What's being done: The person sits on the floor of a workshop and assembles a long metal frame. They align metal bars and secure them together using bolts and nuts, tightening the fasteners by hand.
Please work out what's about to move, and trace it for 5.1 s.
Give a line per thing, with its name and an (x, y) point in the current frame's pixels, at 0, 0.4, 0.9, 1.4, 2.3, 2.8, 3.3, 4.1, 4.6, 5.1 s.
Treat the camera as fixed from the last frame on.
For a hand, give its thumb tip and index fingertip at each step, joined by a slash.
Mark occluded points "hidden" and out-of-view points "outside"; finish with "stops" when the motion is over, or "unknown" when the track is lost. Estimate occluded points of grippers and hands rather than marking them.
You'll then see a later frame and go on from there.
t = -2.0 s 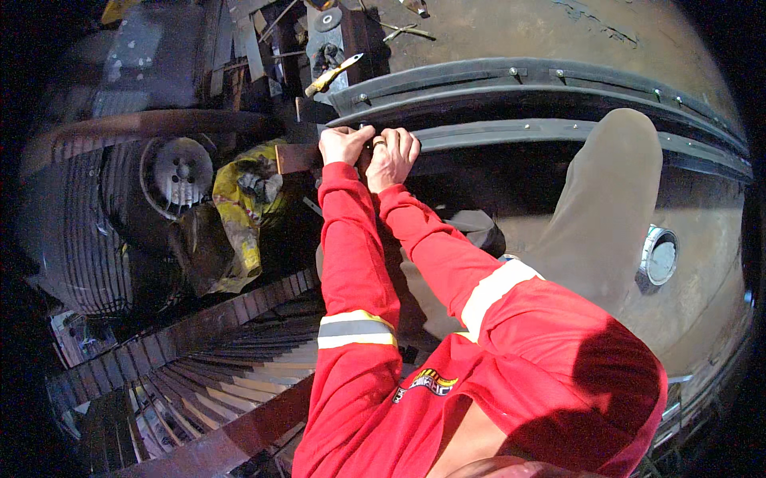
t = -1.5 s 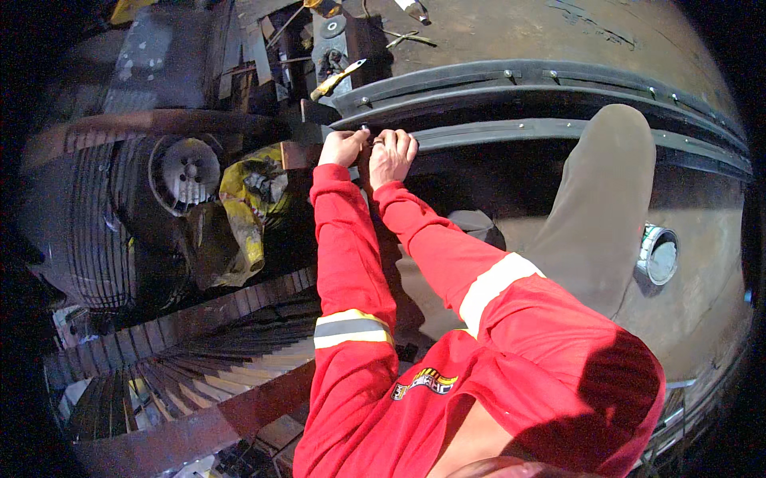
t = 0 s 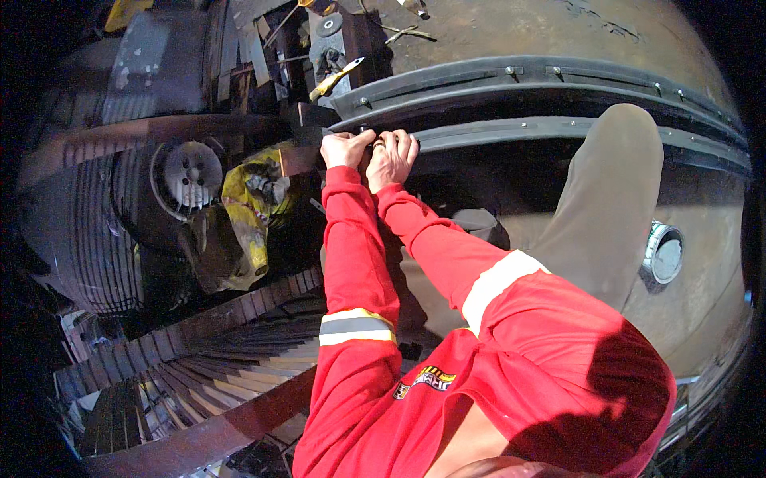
small metal nut on bolt: (365, 134) (364, 131) (365, 134) (366, 128) (367, 132) (366, 128) (368, 132) (366, 129) (366, 133) (358, 150)
left hand: (369, 132)/(359, 144) (371, 131)/(360, 140) (367, 133)/(357, 142) (369, 131)/(357, 137) (377, 131)/(357, 140) (368, 131)/(362, 136) (377, 133)/(359, 138) (378, 131)/(362, 137) (370, 131)/(360, 140) (368, 154)/(348, 162)
right hand: (373, 145)/(377, 143) (374, 140)/(378, 138) (372, 146)/(377, 140) (373, 139)/(377, 140) (376, 146)/(380, 142) (377, 140)/(380, 137) (372, 144)/(380, 142) (377, 140)/(383, 138) (374, 144)/(379, 141) (389, 181)/(394, 180)

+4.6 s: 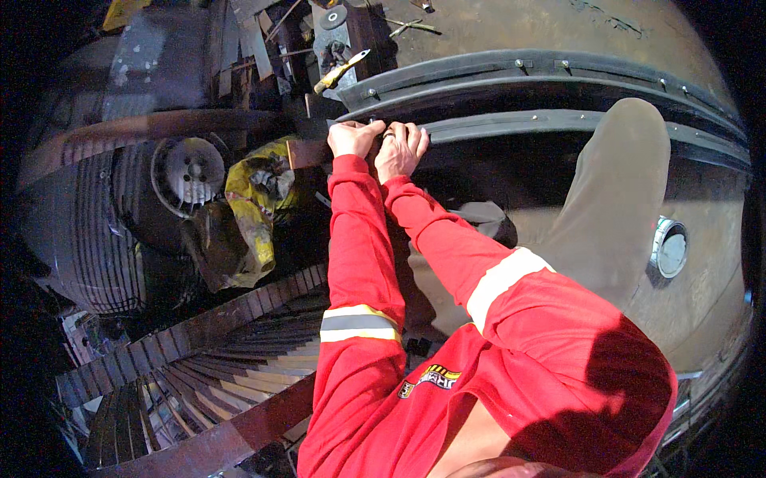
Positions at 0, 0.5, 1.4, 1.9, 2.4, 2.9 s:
small metal nut on bolt: (373, 125) (365, 143) hidden hidden hidden hidden
small dark metal tool: hidden hidden (665, 273) (585, 239) (403, 396) hidden
left hand: (377, 124)/(367, 133) (375, 147)/(355, 155) (674, 278)/(669, 279) (603, 264)/(597, 247) (406, 388)/(394, 392) (413, 379)/(397, 378)
right hand: (381, 137)/(386, 134) (397, 174)/(402, 172) (652, 258)/(641, 271) (673, 241)/(663, 242) unknown

